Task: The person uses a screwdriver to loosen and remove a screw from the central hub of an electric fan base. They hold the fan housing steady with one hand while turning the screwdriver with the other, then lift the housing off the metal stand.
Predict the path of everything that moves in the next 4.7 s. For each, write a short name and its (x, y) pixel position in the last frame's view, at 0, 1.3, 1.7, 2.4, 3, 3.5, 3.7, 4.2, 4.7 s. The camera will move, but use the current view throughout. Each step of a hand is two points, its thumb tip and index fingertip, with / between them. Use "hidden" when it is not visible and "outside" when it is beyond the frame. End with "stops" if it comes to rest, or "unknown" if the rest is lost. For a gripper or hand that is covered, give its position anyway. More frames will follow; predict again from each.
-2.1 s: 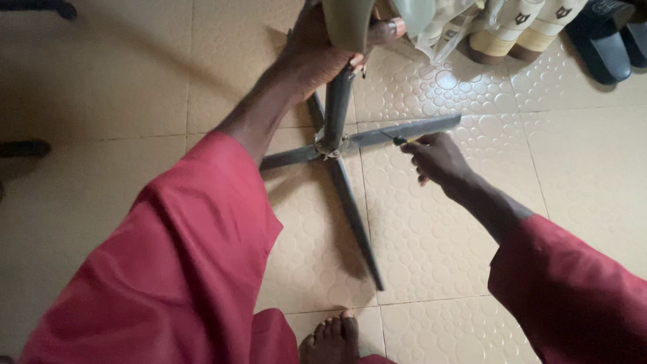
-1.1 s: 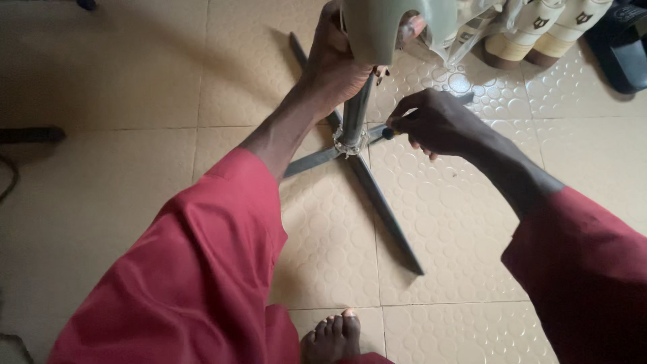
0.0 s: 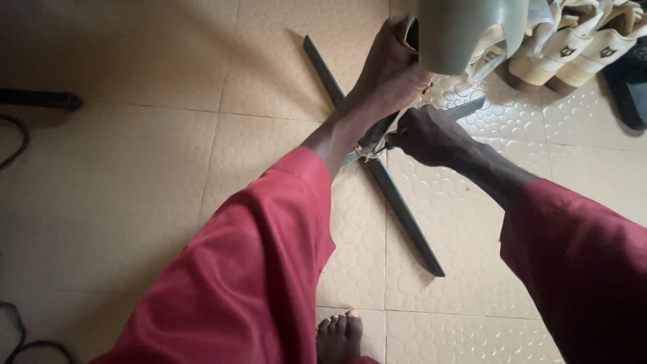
left hand: (456, 46)/(440, 60) (454, 43)/(450, 43) (454, 49)/(445, 54) (451, 47)/(441, 59) (449, 56)/(443, 60) (446, 51)/(443, 63) (444, 48)/(440, 52) (451, 48)/(435, 62) (447, 46)/(442, 55)
right hand: (390, 137)/(404, 145) (397, 141)/(407, 140) (390, 143)/(403, 123) (396, 138)/(400, 134) (392, 133)/(410, 143) (393, 140)/(405, 133) (390, 138)/(414, 147) (393, 143)/(408, 118) (378, 133)/(388, 140)

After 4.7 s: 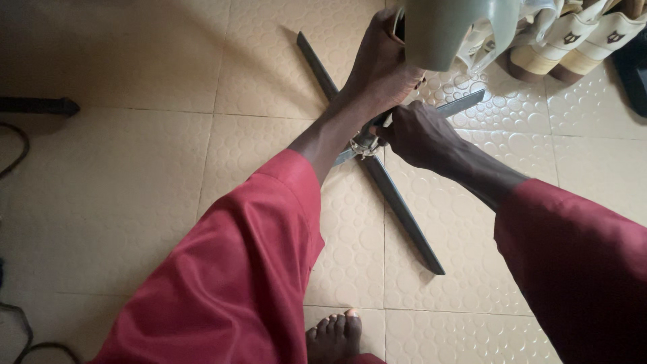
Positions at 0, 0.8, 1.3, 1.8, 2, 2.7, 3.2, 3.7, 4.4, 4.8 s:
fan stand with metal cross base and grey-green housing: (368, 130) (371, 130) (367, 132) (378, 122) stops
left hand: (442, 41)/(436, 50) (440, 44)/(434, 57) (445, 37)/(436, 55) (458, 35)/(442, 52) (460, 34)/(440, 52) (455, 41)/(447, 45) (451, 46)/(442, 45) (456, 39)/(444, 49) (457, 36)/(449, 41) (455, 42)/(441, 55)
right hand: (375, 131)/(385, 138) (388, 134)/(403, 152) (394, 134)/(403, 143) (388, 127)/(411, 128) (389, 136)/(406, 119) (386, 134)/(403, 150) (393, 137)/(404, 135) (404, 145)/(410, 135) (387, 139)/(396, 131) (389, 132)/(401, 148)

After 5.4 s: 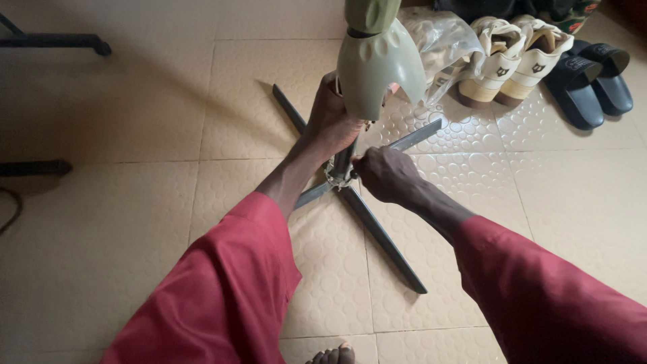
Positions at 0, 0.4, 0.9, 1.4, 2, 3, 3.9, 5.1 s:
black and yellow screwdriver: (355, 173) (357, 174) (358, 177) (355, 176) (353, 175) (385, 165) (370, 175) (417, 265)
left hand: (397, 88)/(387, 100) (397, 90)/(389, 95) (402, 90)/(389, 96) (399, 89)/(389, 95) (402, 88)/(392, 97) (392, 92)/(380, 79) (400, 121)/(393, 102) (397, 116)/(387, 103)
right hand: (352, 162)/(367, 176) (354, 170)/(365, 163) (356, 167)/(371, 170) (355, 176)/(358, 162) (354, 175)/(351, 174) (393, 153)/(398, 162) (375, 164)/(377, 166) (390, 238)/(395, 235)

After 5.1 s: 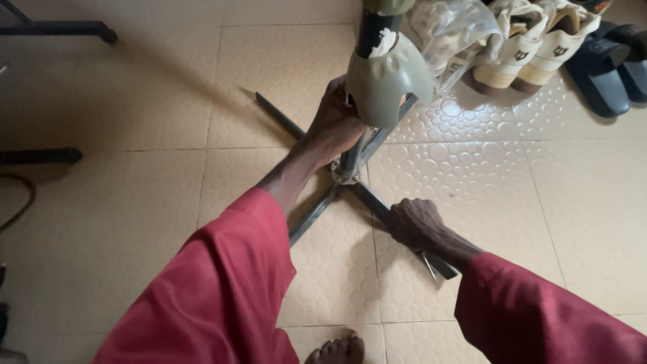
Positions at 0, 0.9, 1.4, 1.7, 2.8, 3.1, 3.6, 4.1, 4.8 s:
black and yellow screwdriver: (423, 257) (424, 261) (393, 173) (374, 152) (360, 158) (358, 158) stops
right hand: (395, 230)/(400, 227) (393, 224)/(395, 223) (389, 134)/(397, 152) (379, 144)/(384, 138) (360, 151)/(362, 152) (360, 153)/(360, 135) (363, 158)/(367, 145) (357, 161)/(370, 138) (348, 151)/(357, 139)

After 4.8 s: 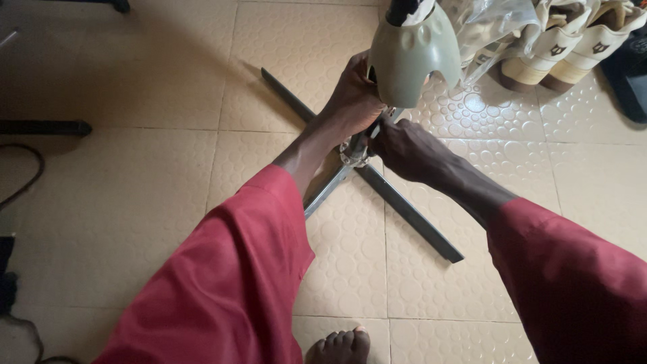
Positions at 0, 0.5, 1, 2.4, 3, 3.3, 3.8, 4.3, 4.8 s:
right hand: (367, 140)/(377, 128) (376, 138)/(384, 136) (377, 138)/(387, 146) (369, 145)/(392, 150) (378, 138)/(391, 125) (381, 138)/(393, 127) (376, 136)/(391, 139) (376, 132)/(391, 145) (378, 139)/(380, 128)

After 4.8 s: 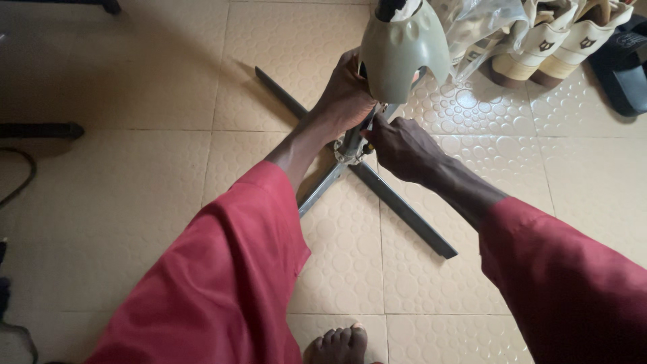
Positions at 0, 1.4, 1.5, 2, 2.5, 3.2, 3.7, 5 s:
right hand: (372, 137)/(374, 126) (375, 139)/(375, 135) (375, 137)/(378, 139) (369, 137)/(375, 120) (380, 142)/(388, 131) (372, 141)/(380, 143) (373, 140)/(384, 129) (377, 139)/(374, 128)

